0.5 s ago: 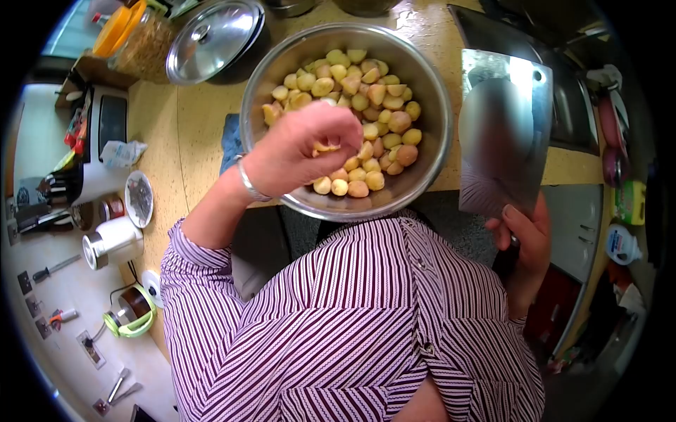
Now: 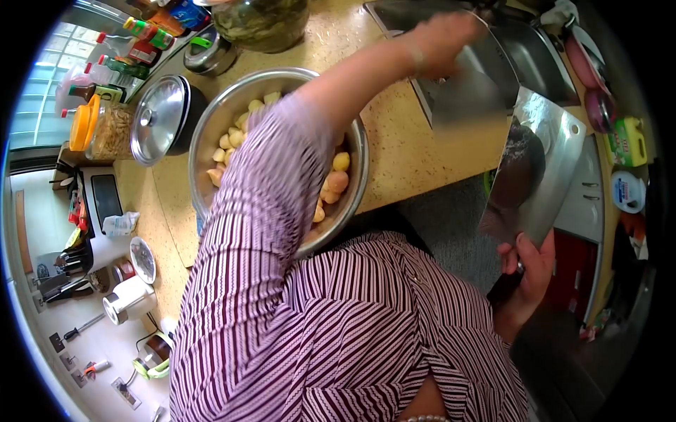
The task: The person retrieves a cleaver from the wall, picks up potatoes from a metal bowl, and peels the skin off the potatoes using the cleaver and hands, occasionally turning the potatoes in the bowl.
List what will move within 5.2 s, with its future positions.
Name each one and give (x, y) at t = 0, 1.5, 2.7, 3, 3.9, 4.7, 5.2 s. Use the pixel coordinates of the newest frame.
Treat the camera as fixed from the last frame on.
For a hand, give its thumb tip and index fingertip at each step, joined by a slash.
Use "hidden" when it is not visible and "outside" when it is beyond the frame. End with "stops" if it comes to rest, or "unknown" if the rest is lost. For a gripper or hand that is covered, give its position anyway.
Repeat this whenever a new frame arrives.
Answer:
steel cleaver with dark red handle: (531, 174) (352, 177) (419, 143) (413, 156) (438, 152) (426, 154) (410, 162)
handful of small potatoes: hidden hidden hidden hidden (336, 163) (277, 156) hidden
left hand: (456, 60)/(467, 41) (221, 125)/(272, 119) (295, 182)/(295, 171) (337, 196)/(340, 171) (325, 125)/(364, 158) (270, 143)/(290, 134) (280, 169)/(285, 135)
right hand: (522, 238)/(525, 209) (389, 254)/(384, 217) (439, 221)/(434, 181) (436, 227)/(429, 198) (456, 222)/(450, 198) (447, 221)/(440, 200) (447, 210)/(438, 175)

